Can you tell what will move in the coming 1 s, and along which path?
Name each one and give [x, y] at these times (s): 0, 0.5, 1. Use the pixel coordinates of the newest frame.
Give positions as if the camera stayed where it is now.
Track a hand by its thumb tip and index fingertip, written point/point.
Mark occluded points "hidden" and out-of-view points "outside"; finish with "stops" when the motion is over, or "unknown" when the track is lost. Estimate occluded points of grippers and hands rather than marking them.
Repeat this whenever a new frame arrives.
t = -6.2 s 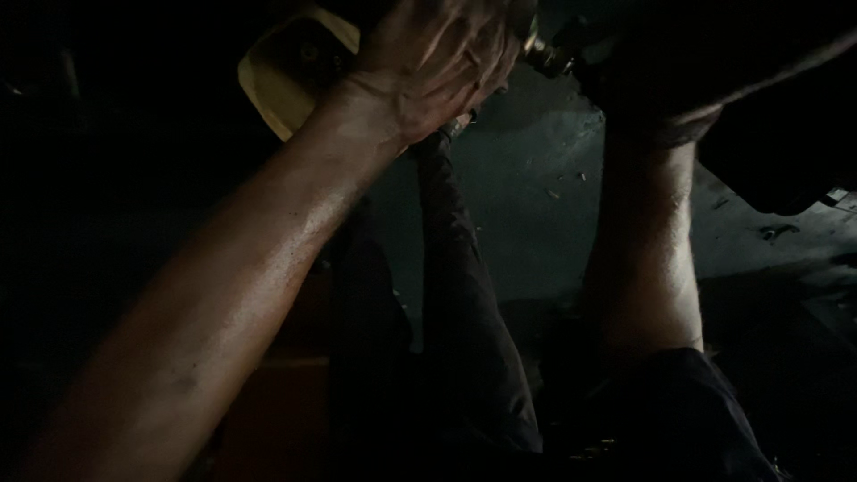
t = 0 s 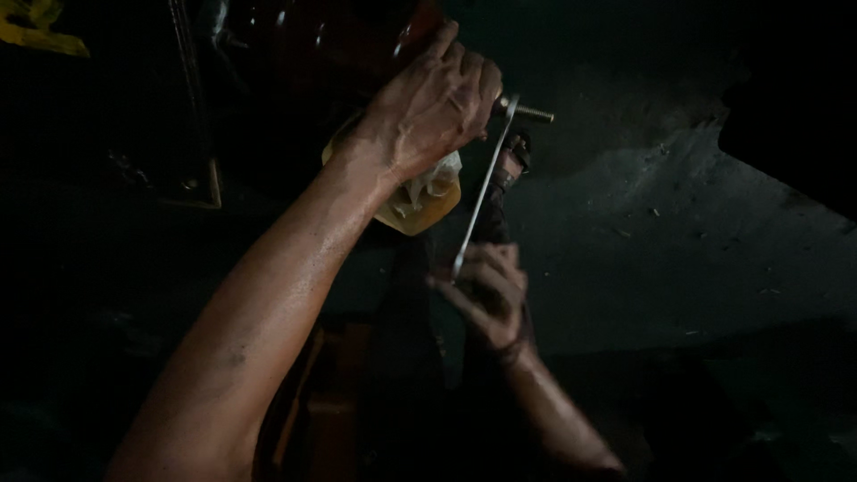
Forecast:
steel open-ended wrench: [486, 185] [496, 151] [515, 48]
left hand: [478, 108]/[467, 77] [457, 104]/[457, 78] [472, 103]/[460, 76]
right hand: [441, 272]/[450, 265] [460, 186]/[462, 191] [530, 9]/outside

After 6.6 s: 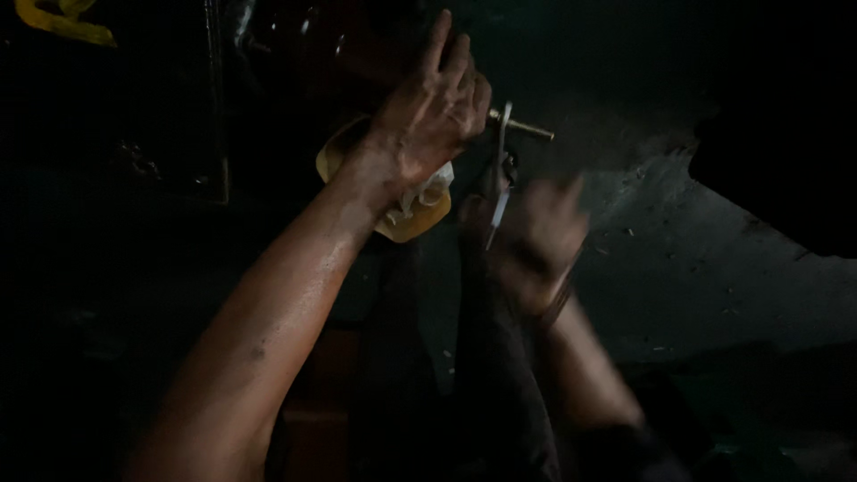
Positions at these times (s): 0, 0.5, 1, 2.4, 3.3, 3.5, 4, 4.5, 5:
steel open-ended wrench: [501, 181] [477, 183] [511, 73] [487, 183] [535, 104] [546, 86] [494, 207] [548, 60] [546, 63]
left hand: [458, 104]/[463, 81] [456, 108]/[453, 94] [457, 102]/[455, 86] [468, 120]/[498, 95] [475, 112]/[492, 99] [461, 116]/[484, 98] [456, 153]/[477, 103] [465, 147]/[484, 113] [484, 133]/[497, 104]
right hand: [497, 200]/[513, 184] [435, 250]/[436, 235] [515, 64]/[510, 29] [461, 211]/[495, 190] unknown

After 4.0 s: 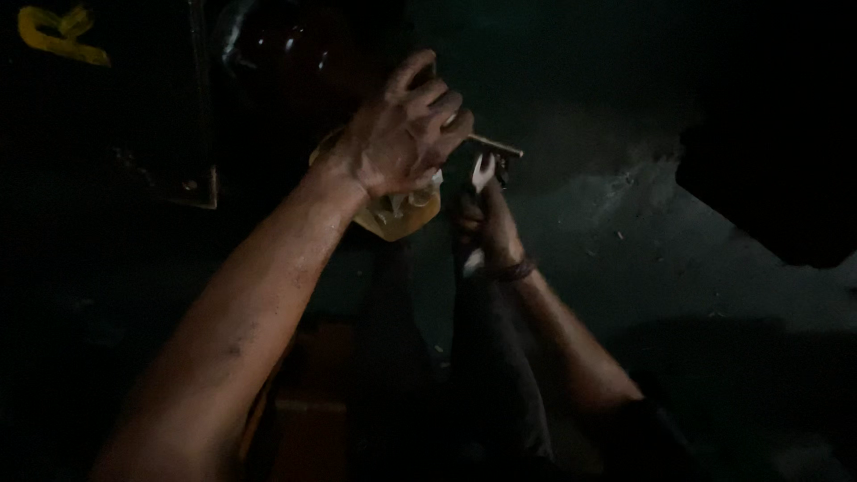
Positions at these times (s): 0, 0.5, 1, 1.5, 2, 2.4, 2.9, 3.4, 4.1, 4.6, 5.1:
steel open-ended wrench: [477, 212] [528, 73] [528, 75] [561, 71] [555, 41] [556, 49] [579, 52] [613, 246] [643, 417] [598, 390] [609, 412]
yellow plastic container: [382, 185] [382, 185] [382, 185] [382, 185] [382, 185] [382, 185] [382, 185] [382, 185] [404, 153] [516, 228] [703, 300]
clear plastic bag: [404, 201] [404, 201] [404, 201] [404, 201] [404, 201] [404, 201] [404, 201] [404, 201] [437, 159] [532, 253] [697, 329]
left hand: [439, 160]/[458, 114] [446, 156]/[464, 125] [463, 144]/[475, 117] [447, 164]/[466, 126] [416, 131]/[462, 102] [385, 98]/[443, 70] [472, 156]/[505, 115] [425, 224]/[401, 198] [406, 208]/[402, 217] [481, 260]/[464, 250] [652, 299]/[646, 286]
right hand: [497, 168]/[479, 197] [489, 98]/[524, 87] [474, 115]/[499, 116] [520, 95]/[545, 95] [528, 78]/[540, 71] [508, 95]/[540, 80] [554, 92]/[593, 71] [634, 147]/[643, 159] [628, 387]/[629, 415] [582, 364]/[581, 393] [627, 389]/[600, 406]

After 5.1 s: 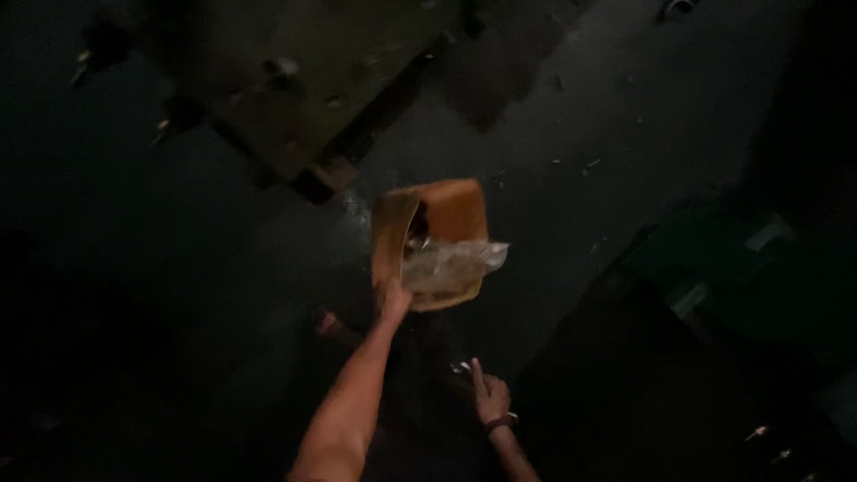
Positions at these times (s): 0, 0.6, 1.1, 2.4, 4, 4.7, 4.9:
steel open-ended wrench: [482, 392] [546, 362] [407, 19] hidden hidden hidden hidden
yellow plastic container: [428, 244] [535, 86] [509, 93] stops
clear plastic bag: [450, 265] [555, 99] [500, 90] [500, 90] [513, 140] [519, 117] [512, 131]
left hand: [405, 281]/[401, 273] [514, 141]/[510, 152] [477, 201]/[472, 209] [532, 141]/[523, 141] unknown
right hand: [474, 358]/[475, 392] [555, 330]/[539, 357] [381, 24]/[390, 1] [703, 56]/[717, 51] [509, 201]/[511, 196] [541, 152]/[552, 149] [532, 154]/[542, 156]

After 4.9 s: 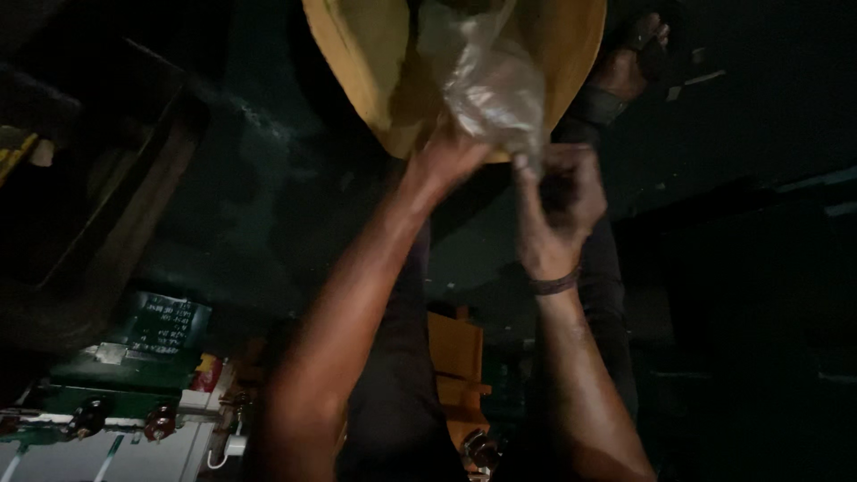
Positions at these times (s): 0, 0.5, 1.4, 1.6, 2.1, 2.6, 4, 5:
clear plastic bag: [489, 80] [462, 73] [471, 73] [459, 83] [475, 87] [471, 192] stops
left hand: [499, 101]/[506, 66] [467, 86]/[459, 45] [472, 82]/[455, 54] [460, 95]/[448, 67] [482, 117]/[475, 76] [463, 217]/[490, 191] outside unknown
right hand: [522, 154]/[542, 162] [482, 175]/[503, 182] [490, 167]/[513, 177] [484, 170]/[505, 177] [528, 150]/[548, 143] [501, 234]/[513, 201] unknown

